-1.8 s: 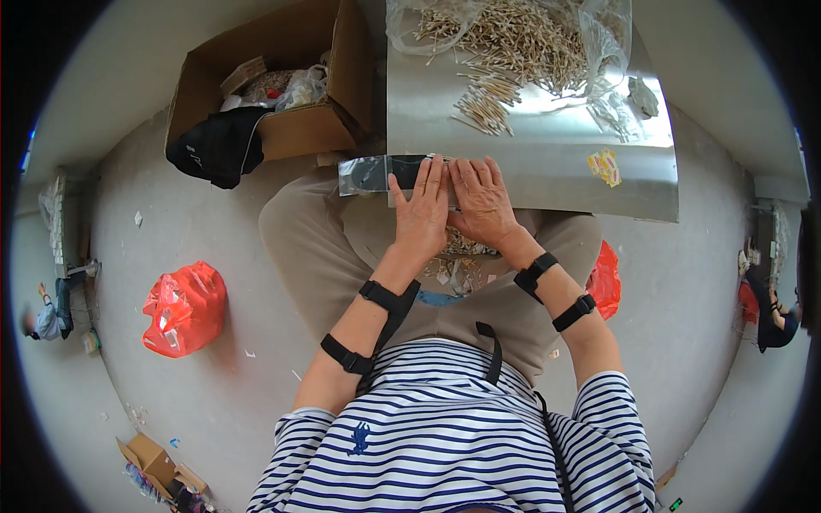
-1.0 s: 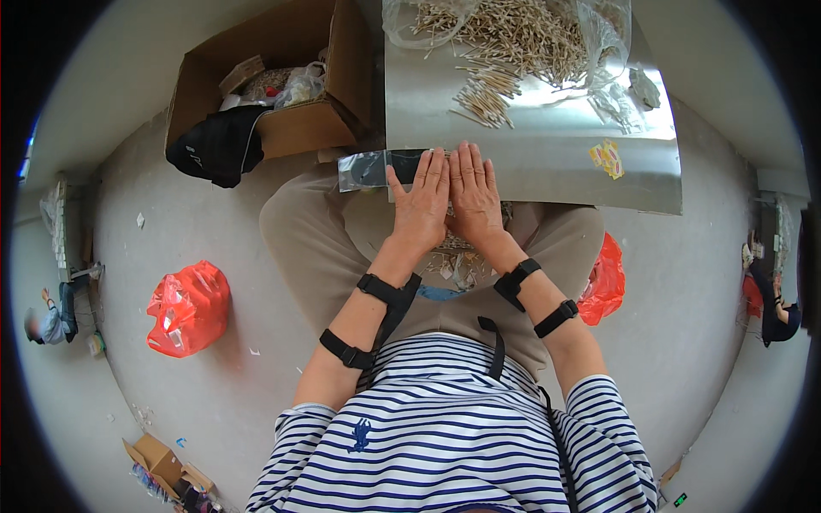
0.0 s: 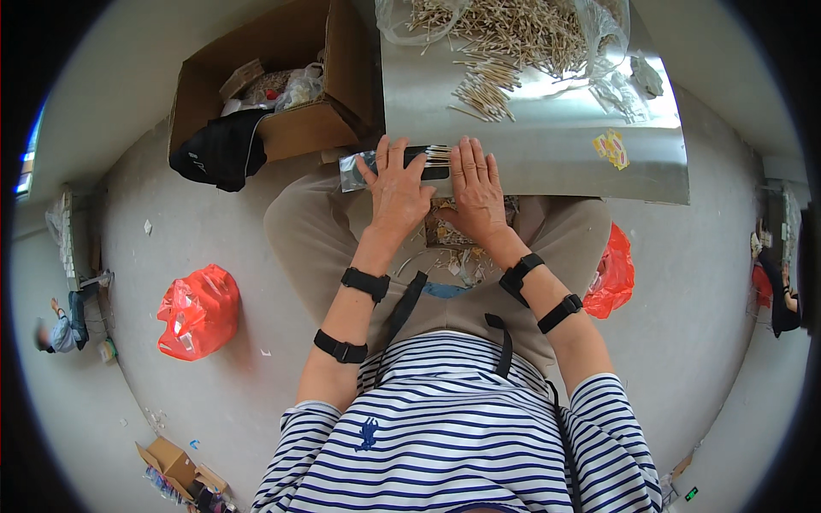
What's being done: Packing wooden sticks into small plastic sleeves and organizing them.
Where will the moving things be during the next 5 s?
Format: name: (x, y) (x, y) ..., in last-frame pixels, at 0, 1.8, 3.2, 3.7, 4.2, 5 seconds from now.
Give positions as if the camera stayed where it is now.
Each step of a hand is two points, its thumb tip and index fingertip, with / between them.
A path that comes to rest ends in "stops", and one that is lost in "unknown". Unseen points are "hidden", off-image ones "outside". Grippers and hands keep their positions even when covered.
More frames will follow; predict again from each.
left hand: (427, 191)/(423, 163) (447, 206)/(451, 154) (449, 205)/(452, 154) (449, 203)/(451, 153) (448, 200)/(452, 154) (450, 210)/(451, 152)
right hand: (443, 211)/(455, 148) (476, 132)/(480, 125) (481, 122)/(482, 121) (478, 136)/(479, 130) (462, 141)/(462, 138) (471, 139)/(469, 137)

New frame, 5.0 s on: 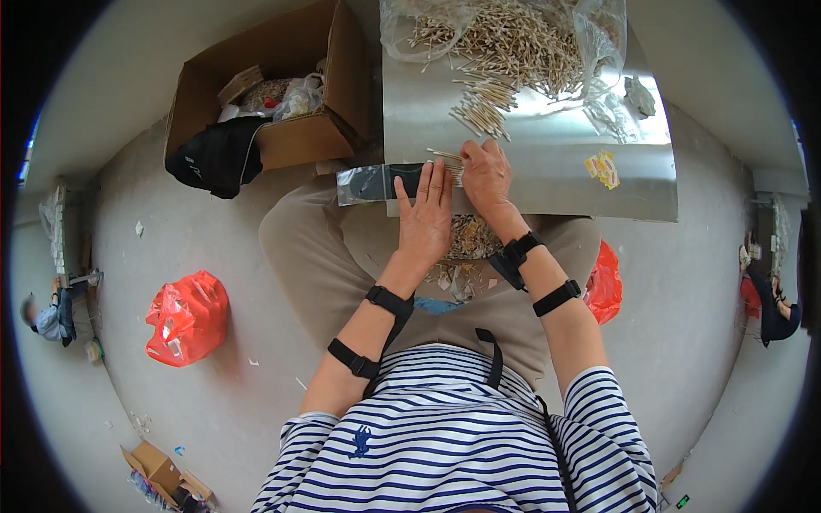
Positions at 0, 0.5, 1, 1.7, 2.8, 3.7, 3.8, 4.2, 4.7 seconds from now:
row of wooden cotton swabs: (450, 171) (450, 172) (451, 174) (451, 175) (453, 174) (431, 176) stops
left hand: (443, 227)/(446, 171) (441, 225)/(446, 170) (442, 225)/(446, 168) (446, 232)/(446, 164) (444, 215)/(445, 164) (432, 227)/(420, 158) (431, 226)/(420, 156) (429, 221)/(427, 158) (427, 207)/(429, 161)
right hand: (466, 157)/(464, 155) (466, 179)/(459, 161) (448, 224)/(454, 164) (468, 142)/(466, 134) (458, 212)/(463, 158) (436, 216)/(446, 159) (434, 216)/(444, 160) (435, 212)/(443, 160) (436, 205)/(444, 157)

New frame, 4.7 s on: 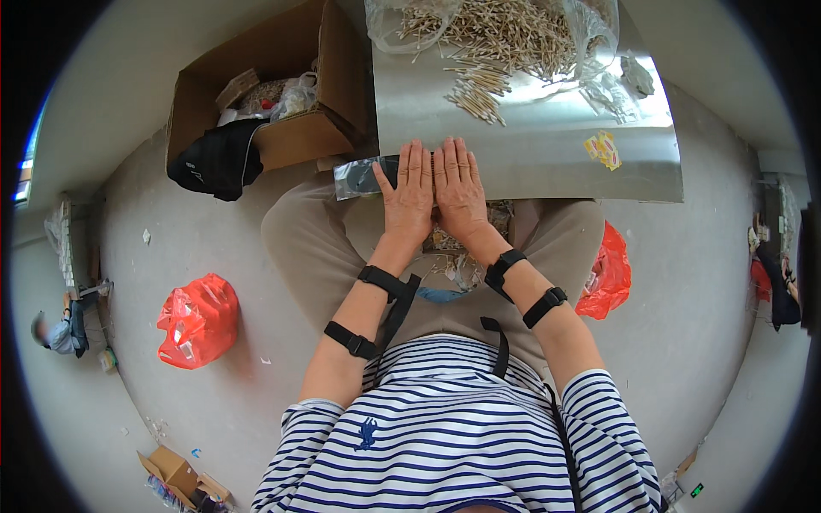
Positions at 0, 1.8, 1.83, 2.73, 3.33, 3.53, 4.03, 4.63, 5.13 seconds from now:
left hand: (427, 197)/(426, 150) (419, 215)/(418, 183) (420, 214)/(418, 183) (419, 206)/(418, 175) (417, 199)/(418, 170) (412, 190)/(414, 162) (416, 219)/(411, 172) (415, 222)/(407, 165) (418, 211)/(414, 156)

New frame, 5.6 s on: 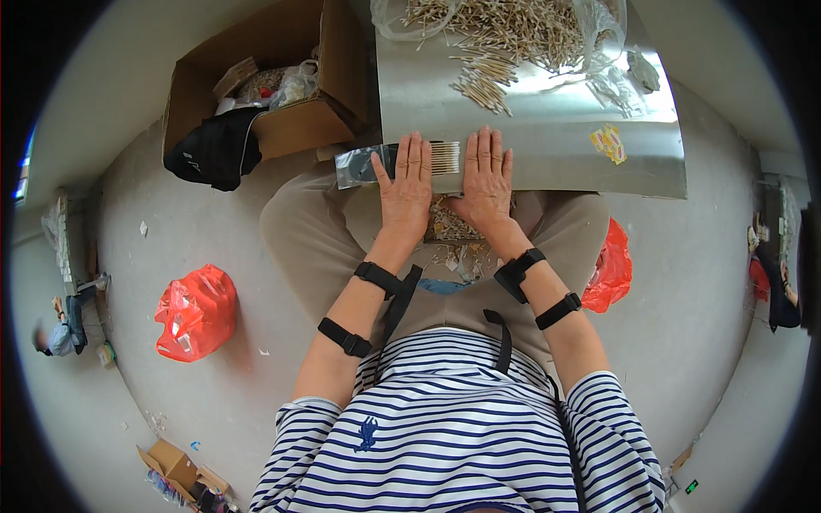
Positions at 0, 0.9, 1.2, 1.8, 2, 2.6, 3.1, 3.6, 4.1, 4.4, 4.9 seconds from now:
row of wooden cotton swabs: (444, 158) (433, 158) (433, 159) (433, 159) (430, 159) (412, 159) (397, 159) (394, 161) stops
left hand: (419, 183)/(425, 142) (415, 191)/(419, 138) (400, 172)/(384, 149) (383, 155)/(372, 155) (385, 154)/(375, 154) (391, 153)/(381, 156) (388, 152)/(378, 157) (367, 138)/(368, 158) (368, 139)/(366, 159) (347, 149)/(336, 158) (373, 180)/(363, 176)
right hand: (449, 197)/(476, 134) (437, 194)/(441, 139) (434, 200)/(442, 138) stops

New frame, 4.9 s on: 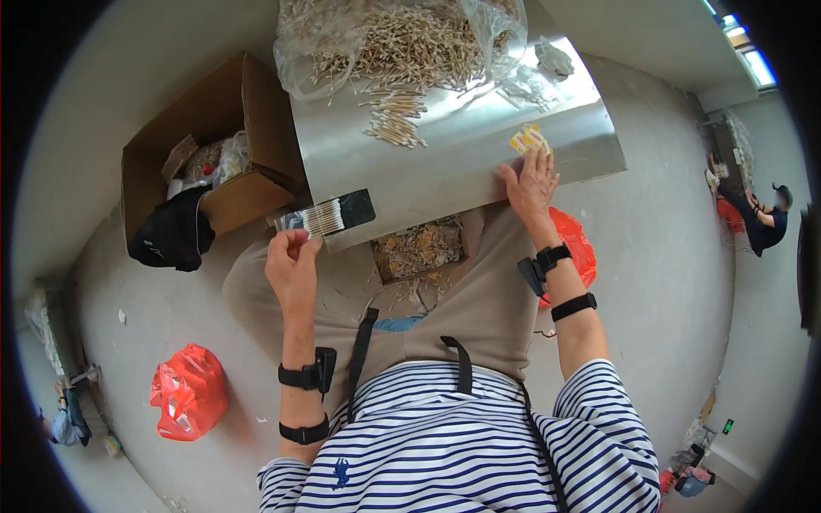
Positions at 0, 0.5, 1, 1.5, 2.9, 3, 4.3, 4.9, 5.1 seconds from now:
yellow paper label: (531, 140) (515, 145) (510, 143) (414, 209) (331, 216) stops
left hand: (313, 239)/(303, 237) (336, 244)/(326, 241) (345, 246)/(334, 242) (387, 226)/(384, 225) (305, 203)/(308, 225) (306, 203)/(309, 225) (306, 203)/(308, 225) (298, 207)/(295, 219) (334, 232)/(296, 200)
right hand: (497, 166)/(535, 147) (504, 157)/(520, 140) (506, 147)/(519, 141) (417, 200)/(419, 183) (356, 207)/(360, 209) (355, 208)/(359, 210) (352, 211)/(358, 209) (391, 199)/(396, 196) (381, 209)/(385, 184)

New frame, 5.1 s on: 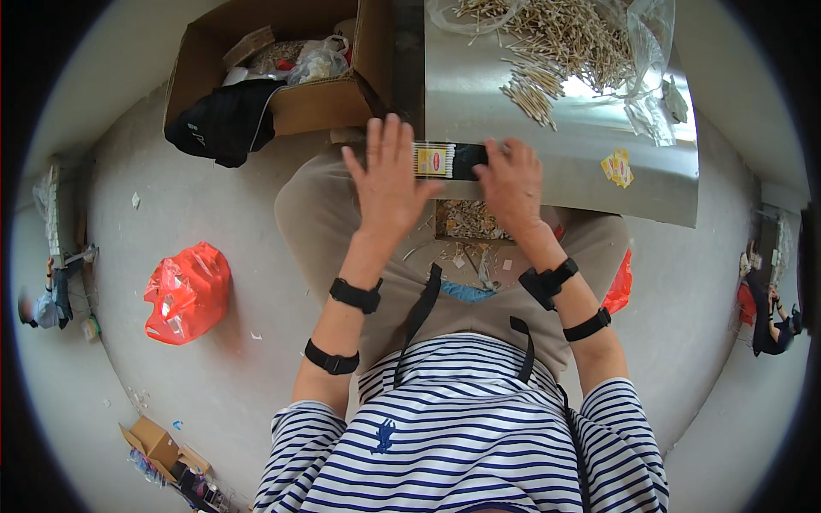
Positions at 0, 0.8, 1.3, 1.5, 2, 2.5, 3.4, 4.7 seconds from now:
small bunch of cotton swabs: hidden (526, 111) (517, 105) (502, 131) (507, 138) (509, 139) (507, 158) (501, 163)
left hand: (426, 176)/(398, 128) (435, 223)/(435, 141) (453, 226)/(452, 148) (476, 242)/(482, 169) (485, 230)/(495, 164) (480, 225)/(493, 164) (483, 222)/(498, 163) (484, 217)/(494, 167)
right hand: (481, 170)/(494, 146) (454, 208)/(458, 137) (520, 121)/(522, 114) (514, 141)/(514, 136) (515, 146)/(515, 143) (516, 150)/(519, 147) (511, 156)/(513, 154) (505, 160)/(505, 159)

